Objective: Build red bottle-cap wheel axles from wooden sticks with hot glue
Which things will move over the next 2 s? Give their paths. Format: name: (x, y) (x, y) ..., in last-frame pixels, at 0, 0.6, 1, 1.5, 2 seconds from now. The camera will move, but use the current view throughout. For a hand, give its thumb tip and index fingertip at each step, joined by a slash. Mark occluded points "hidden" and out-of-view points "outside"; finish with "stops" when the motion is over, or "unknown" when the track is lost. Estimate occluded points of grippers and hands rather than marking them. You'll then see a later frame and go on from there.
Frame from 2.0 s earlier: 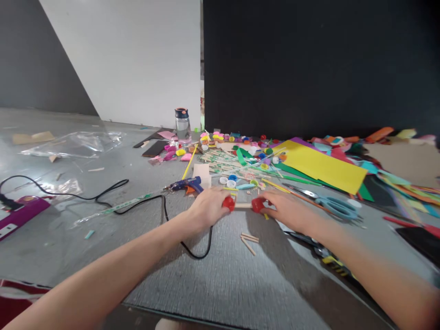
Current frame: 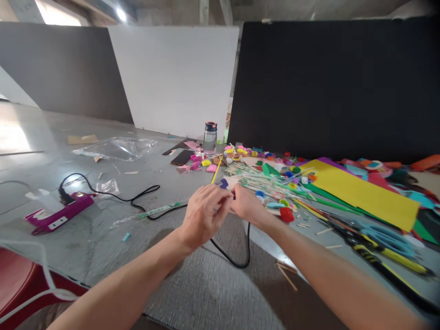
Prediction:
blue hot glue gun: (224, 185) (287, 187) (312, 207) (335, 210) (382, 233)
left hand: (231, 199)/(232, 201) (279, 232)/(276, 217) (346, 231)/(327, 222) (336, 232)/(330, 229) (284, 251)/(290, 254)
right hand: (225, 198)/(229, 194) (292, 208)/(293, 201) (299, 238)/(303, 221) (342, 233)/(322, 248) (392, 248)/(359, 256)

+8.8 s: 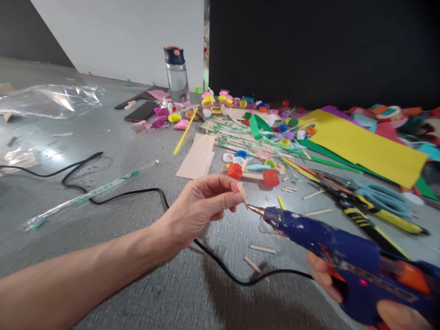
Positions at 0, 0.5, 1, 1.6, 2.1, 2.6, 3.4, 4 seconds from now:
blue hot glue gun: hidden hidden (339, 229) (288, 210) (184, 149) (171, 152) stops
short wooden stick: (243, 194) (241, 192) (241, 189) (243, 191) hidden (237, 206) (258, 226) (264, 234)
short wooden stick: (263, 249) (263, 249) (263, 249) (263, 249) (263, 249) (263, 249) (280, 230) (270, 236)

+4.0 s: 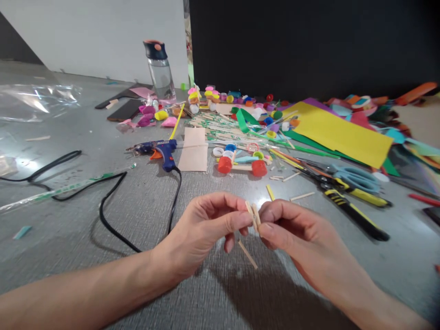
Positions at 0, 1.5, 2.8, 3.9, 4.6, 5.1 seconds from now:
short wooden stick: (251, 215) (252, 220) (256, 236) (260, 227) (260, 225) (256, 219)
short wooden stick: (256, 217) (256, 218) (259, 233) (262, 224) (262, 222) (258, 217)
right hand: (257, 224)/(266, 235) (254, 230)/(259, 245) (260, 238)/(270, 255) (277, 235)/(270, 242) (278, 231)/(269, 235) (268, 225)/(265, 236)

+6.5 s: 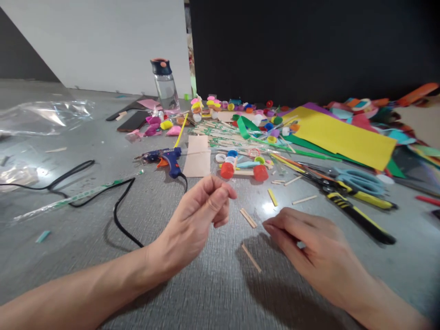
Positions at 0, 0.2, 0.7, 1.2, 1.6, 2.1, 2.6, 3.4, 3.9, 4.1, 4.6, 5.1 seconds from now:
blue hot glue gun: (167, 157) (167, 157) (167, 157) (167, 157) (167, 157) (167, 157) (167, 157) (218, 117) (333, 176) (332, 179) (331, 185) (334, 191)
short wooden stick: (247, 218) (247, 218) (247, 218) (247, 218) (247, 218) (247, 218) (247, 218) (247, 218) (247, 218) (247, 218) (246, 218) (240, 213)
short wooden stick: (252, 258) (252, 258) (257, 233) (251, 215) (250, 216) (251, 216) hidden hidden (251, 214) stops
left hand: (232, 185)/(234, 199) (223, 176)/(223, 197) (221, 186)/(228, 170) (234, 217)/(238, 208) (233, 215)/(238, 210) (234, 216)/(237, 210) (253, 262)/(252, 250) (247, 232)/(242, 231) (234, 211)/(234, 204) (249, 227)/(240, 212) (256, 225)/(240, 210) (240, 223)/(241, 206)
right hand: (270, 227)/(270, 236) (259, 245)/(266, 252) (264, 236)/(268, 244) (257, 214)/(264, 225) (259, 217)/(262, 224) (260, 215)/(262, 221) (226, 177)/(233, 187) (222, 139)/(228, 140) (340, 201)/(336, 203) unknown

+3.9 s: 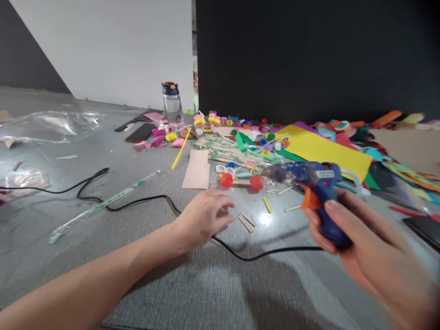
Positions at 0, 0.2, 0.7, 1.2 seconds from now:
blue hot glue gun: (313, 185) (313, 188) (314, 193) (316, 198)
left hand: (234, 216)/(234, 210) (247, 231)/(239, 218) (254, 230)/(239, 216) (239, 227)/(240, 212)

